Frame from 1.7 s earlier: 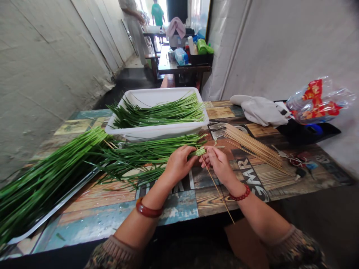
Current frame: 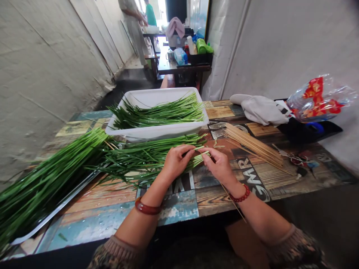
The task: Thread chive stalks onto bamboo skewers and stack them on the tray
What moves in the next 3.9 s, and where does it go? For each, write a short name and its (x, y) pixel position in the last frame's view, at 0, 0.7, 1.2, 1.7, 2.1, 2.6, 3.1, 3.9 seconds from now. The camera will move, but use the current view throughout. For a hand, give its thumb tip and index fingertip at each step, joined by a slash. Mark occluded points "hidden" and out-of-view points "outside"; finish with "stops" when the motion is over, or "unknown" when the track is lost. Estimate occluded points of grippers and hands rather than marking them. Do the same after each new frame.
small bunch of chive stalks: (154, 176) (154, 175) (154, 175) (155, 175) (154, 175) (154, 176) (148, 172) (137, 190)
left hand: (194, 151)/(198, 150) (196, 152)/(198, 153) (197, 151)/(198, 156) (198, 152)/(200, 156) (198, 153)/(201, 156) (198, 155)/(200, 160) (198, 152)/(192, 158) (206, 151)/(200, 165)
right hand: (203, 155)/(198, 152) (202, 155)/(198, 153) (203, 155)/(199, 153) (203, 155)/(200, 154) (203, 155)/(203, 146) (203, 155)/(205, 151) (202, 155)/(201, 160) (213, 153)/(210, 160)

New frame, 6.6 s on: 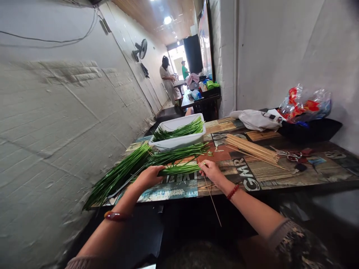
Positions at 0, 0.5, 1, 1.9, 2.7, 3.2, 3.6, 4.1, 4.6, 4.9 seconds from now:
bamboo skewer: (211, 196) (209, 195) (209, 191) (214, 187) (211, 181) (209, 172) (209, 171) stops
small bunch of chive stalks: (170, 171) (169, 171) (167, 171) (172, 171) (164, 174) (166, 169) (163, 167) stops
left hand: (164, 178)/(168, 172) (163, 177)/(166, 174) (164, 178)/(166, 172) (172, 172)/(174, 169) (193, 150)/(194, 151) (190, 149)/(191, 150) (192, 149)/(195, 149) stops
right hand: (197, 164)/(199, 170) (197, 164)/(198, 170) (196, 162)/(197, 166) (198, 160)/(199, 162) (198, 158)/(199, 161) (199, 153)/(199, 157) (197, 150)/(195, 149) stops

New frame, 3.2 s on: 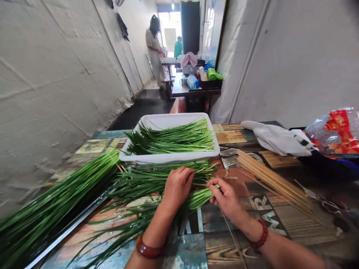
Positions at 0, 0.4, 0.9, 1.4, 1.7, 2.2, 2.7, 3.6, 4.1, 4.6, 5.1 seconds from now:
bamboo skewer: (229, 228) (232, 231) (231, 233) (233, 230) (234, 230) (235, 230) (235, 228) (236, 229) (234, 228) (235, 231) (236, 235)
small bunch of chive stalks: (150, 214) (146, 218) (146, 222) (148, 224) (149, 224) (146, 223) (146, 224) (145, 225) (145, 226) (145, 226) (141, 229)
left hand: (192, 174)/(194, 175) (198, 175)/(201, 174) (202, 180)/(206, 178) (204, 181)/(207, 177) (205, 182)/(207, 177) (203, 181)/(207, 177) (203, 180)/(208, 176) (202, 180)/(205, 180) (205, 184)/(209, 184) (208, 191)/(209, 194) (198, 186)/(200, 182)
right hand: (209, 186)/(207, 188) (209, 182)/(203, 177) (208, 185)/(203, 182) (209, 186)/(203, 181) (209, 186)/(202, 181) (209, 185)/(202, 180) (209, 184)/(203, 180) (211, 184)/(209, 171) (211, 182)/(212, 178) (212, 180)/(212, 183) (210, 182)/(208, 183)

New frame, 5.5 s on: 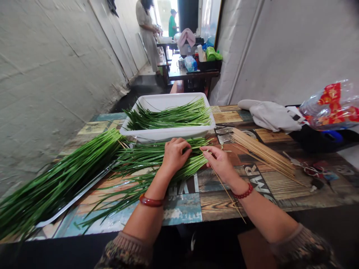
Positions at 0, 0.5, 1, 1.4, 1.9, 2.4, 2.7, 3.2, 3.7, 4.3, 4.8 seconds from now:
bamboo skewer: (223, 186) (223, 184) (223, 184) (223, 184) (223, 185) (223, 185) (223, 185) (223, 184) (228, 190) (230, 193) (227, 191)
left hand: (191, 149)/(191, 150) (197, 149)/(200, 148) (197, 150)/(199, 150) (197, 151)/(199, 151) (196, 148)/(196, 150) (196, 149)/(198, 151) (197, 151)/(200, 153) (200, 154)/(201, 152) (195, 151)/(196, 154) (193, 155)/(195, 154) (195, 152)/(195, 150)

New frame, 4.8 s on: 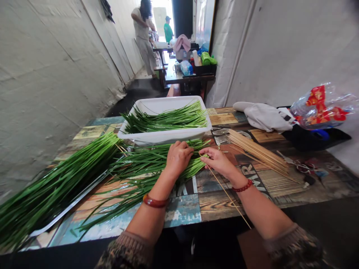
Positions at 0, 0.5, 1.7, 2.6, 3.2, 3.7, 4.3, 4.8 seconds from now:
bamboo skewer: (225, 191) (222, 185) (222, 183) stops
right hand: (199, 159)/(199, 154) (200, 156)/(198, 151) (202, 155)/(198, 150) (202, 155)/(198, 151) (202, 156)/(197, 151) (202, 155)/(198, 151) (201, 155)/(200, 151) (201, 155)/(199, 146)

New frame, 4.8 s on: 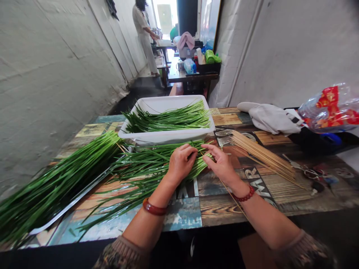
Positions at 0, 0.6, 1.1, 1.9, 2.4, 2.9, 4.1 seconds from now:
right hand: (204, 157)/(201, 147) (203, 157)/(200, 146) (204, 157)/(199, 145) (203, 157)/(200, 154) stops

